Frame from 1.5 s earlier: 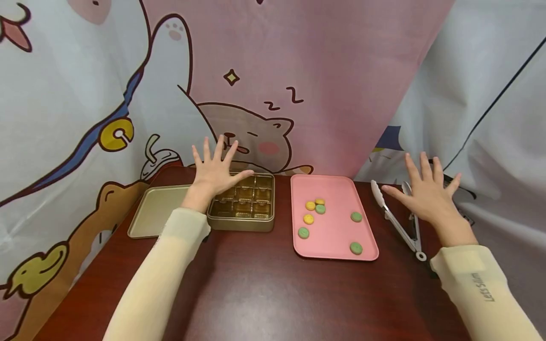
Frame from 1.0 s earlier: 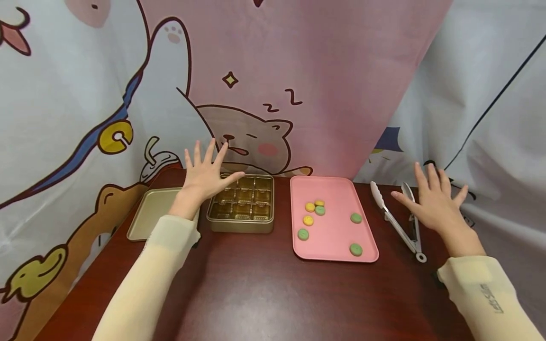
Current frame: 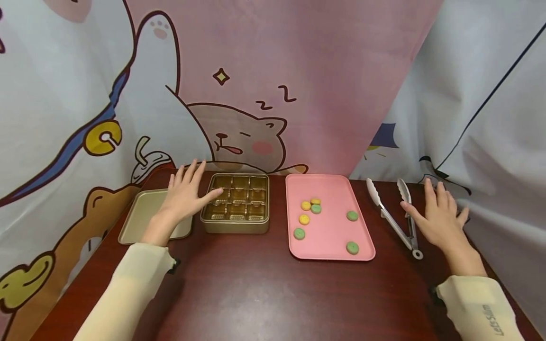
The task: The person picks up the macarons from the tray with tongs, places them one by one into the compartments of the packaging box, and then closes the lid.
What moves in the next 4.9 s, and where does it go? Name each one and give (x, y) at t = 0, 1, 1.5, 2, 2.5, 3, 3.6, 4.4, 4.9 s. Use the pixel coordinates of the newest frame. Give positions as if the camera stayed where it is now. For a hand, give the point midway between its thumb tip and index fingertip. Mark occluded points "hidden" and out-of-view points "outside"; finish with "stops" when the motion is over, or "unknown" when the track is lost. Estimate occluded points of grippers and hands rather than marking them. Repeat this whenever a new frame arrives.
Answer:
metal tongs with white tips: (398, 222) (398, 222) (398, 222) (398, 222) (398, 222) (399, 221) (398, 220) (399, 215) (400, 210)
left hand: (218, 174) (215, 192) (215, 199) (215, 205) stops
right hand: (425, 190) (427, 210) (426, 215) (426, 218) (422, 222) (418, 225) (411, 221) (410, 220) (415, 216)

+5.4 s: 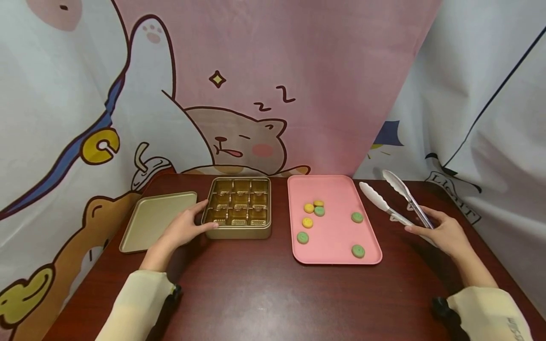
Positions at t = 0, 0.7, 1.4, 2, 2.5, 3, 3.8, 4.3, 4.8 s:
metal tongs with white tips: (403, 210) (391, 216) (380, 224) (370, 229) (361, 234) (355, 237) (347, 244) stops
right hand: (421, 217) (409, 223) (399, 230) (390, 236) (383, 240) (377, 243) (370, 249) (368, 249) (365, 249)

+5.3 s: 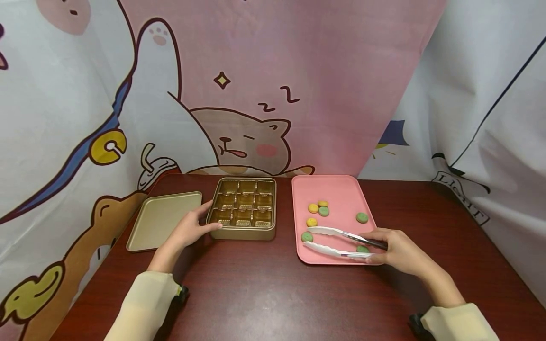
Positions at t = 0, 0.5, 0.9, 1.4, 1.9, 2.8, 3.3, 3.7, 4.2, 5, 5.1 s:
metal tongs with white tips: (349, 245) (349, 244) (350, 244) (349, 240) (346, 235) (328, 225) (317, 222) (311, 221) (310, 219) (327, 220) (330, 220)
green macaron: (307, 237) (308, 235) (309, 234) (307, 231) (304, 225) (286, 216) (276, 215) (271, 215) (266, 225) stops
right hand: (368, 248) (368, 248) (369, 247) (370, 244) (366, 239) (348, 229) (337, 226) (331, 225) (329, 224) (346, 224) (349, 224)

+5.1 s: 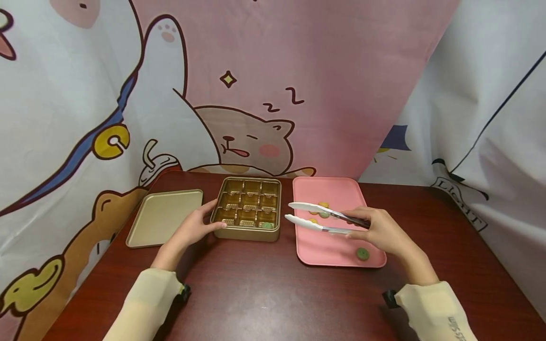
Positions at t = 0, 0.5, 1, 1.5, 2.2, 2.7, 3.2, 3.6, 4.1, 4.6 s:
metal tongs with white tips: (332, 222) (342, 225) (348, 229) (350, 231) (349, 233) (349, 234) (350, 233) (349, 231) (345, 227) (343, 223)
yellow macaron: (312, 222) (312, 222) (312, 222) (312, 222) (312, 222) (313, 223) (313, 221) (311, 218) (308, 215) (306, 212)
right hand: (350, 226) (362, 230) (368, 233) (370, 236) (370, 239) (369, 240) (371, 238) (369, 235) (367, 233) (364, 230)

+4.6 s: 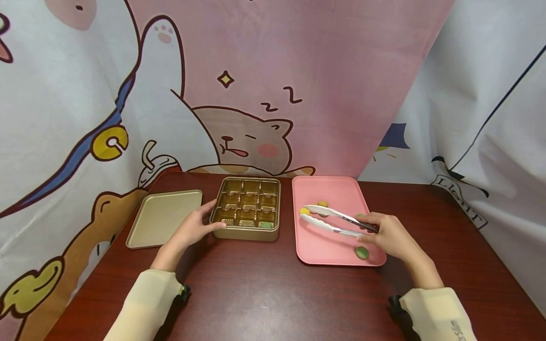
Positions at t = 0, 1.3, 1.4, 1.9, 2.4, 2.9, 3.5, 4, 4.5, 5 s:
metal tongs with white tips: (342, 223) (321, 213) (319, 213) (309, 210) (309, 209) (320, 206) (339, 207) (349, 210) (354, 214) (354, 213)
yellow macaron: (305, 211) (284, 201) (282, 201) (272, 200) (267, 208) stops
right hand: (363, 229) (340, 220) (338, 219) (328, 216) (327, 214) (339, 213) (359, 215) (370, 217) (375, 221) (376, 220)

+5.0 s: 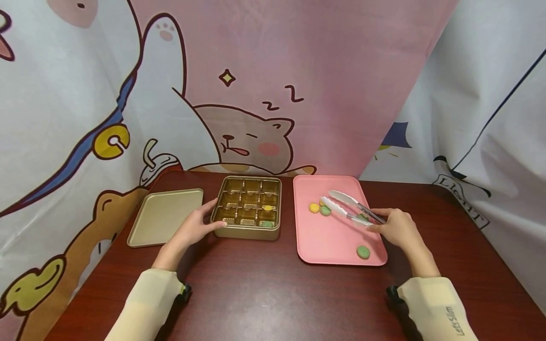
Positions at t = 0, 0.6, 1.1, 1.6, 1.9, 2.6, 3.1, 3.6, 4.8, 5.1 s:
metal tongs with white tips: (356, 212) (356, 214) (357, 215) (357, 214) (356, 213) (347, 208) (335, 203) (315, 198) (312, 195) (332, 200)
yellow macaron: (324, 203) (324, 203) (327, 201) (327, 200) (326, 198) (315, 194) (303, 190) (284, 186) (271, 198) (271, 198)
right hand: (377, 219) (379, 221) (378, 222) (378, 222) (377, 220) (369, 215) (356, 210) (335, 205) (333, 201) (354, 207)

